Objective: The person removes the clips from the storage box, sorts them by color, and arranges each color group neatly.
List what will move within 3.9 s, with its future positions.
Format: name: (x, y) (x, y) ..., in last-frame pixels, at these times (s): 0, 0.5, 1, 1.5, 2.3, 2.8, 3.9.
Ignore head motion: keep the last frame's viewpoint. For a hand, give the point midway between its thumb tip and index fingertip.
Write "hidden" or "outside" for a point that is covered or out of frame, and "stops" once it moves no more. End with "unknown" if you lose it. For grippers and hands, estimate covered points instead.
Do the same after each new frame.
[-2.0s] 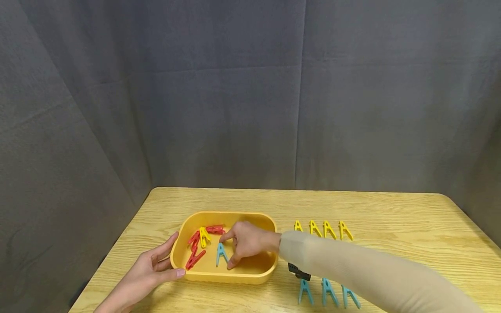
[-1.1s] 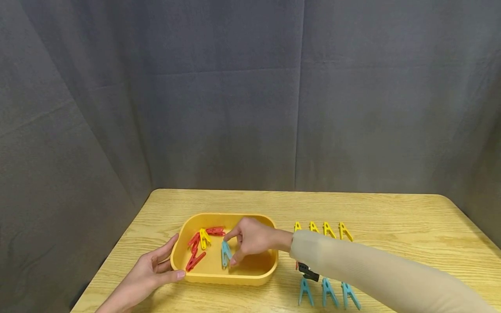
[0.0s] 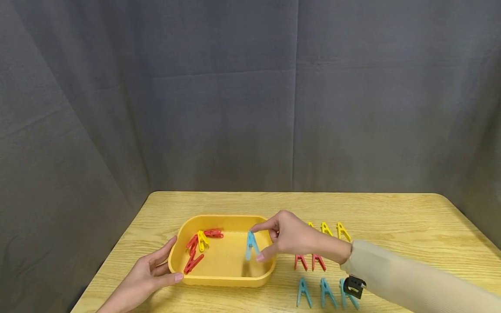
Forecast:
blue clip: (252, 244) (279, 246) (314, 255) (344, 268) (369, 291) stops
right hand: (254, 240) (280, 240) (315, 250) (343, 260) (366, 284) (367, 284) (349, 252)

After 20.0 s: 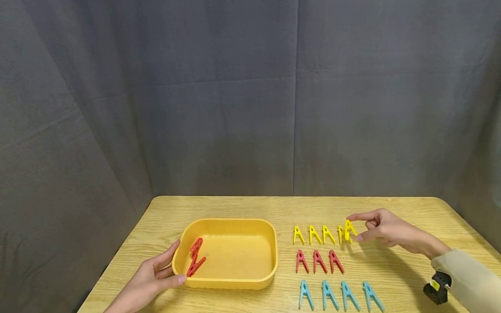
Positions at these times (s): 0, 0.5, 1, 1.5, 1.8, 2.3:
yellow clip: (350, 229) (361, 235) (359, 235) stops
right hand: (347, 223) (359, 229) (356, 229) (354, 229) (355, 229) (346, 225)

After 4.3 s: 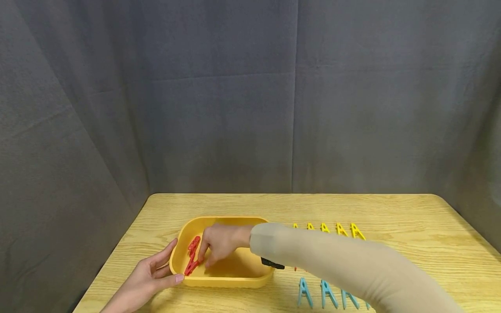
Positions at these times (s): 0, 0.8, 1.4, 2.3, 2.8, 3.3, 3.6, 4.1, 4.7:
red clip: (193, 265) (194, 268) (205, 262) (212, 264) (215, 262) (220, 257) (220, 257) (222, 254) (234, 247)
right hand: (208, 259) (212, 261) (222, 260) (221, 257) (219, 255) (225, 252) (224, 252) (226, 249) (237, 243)

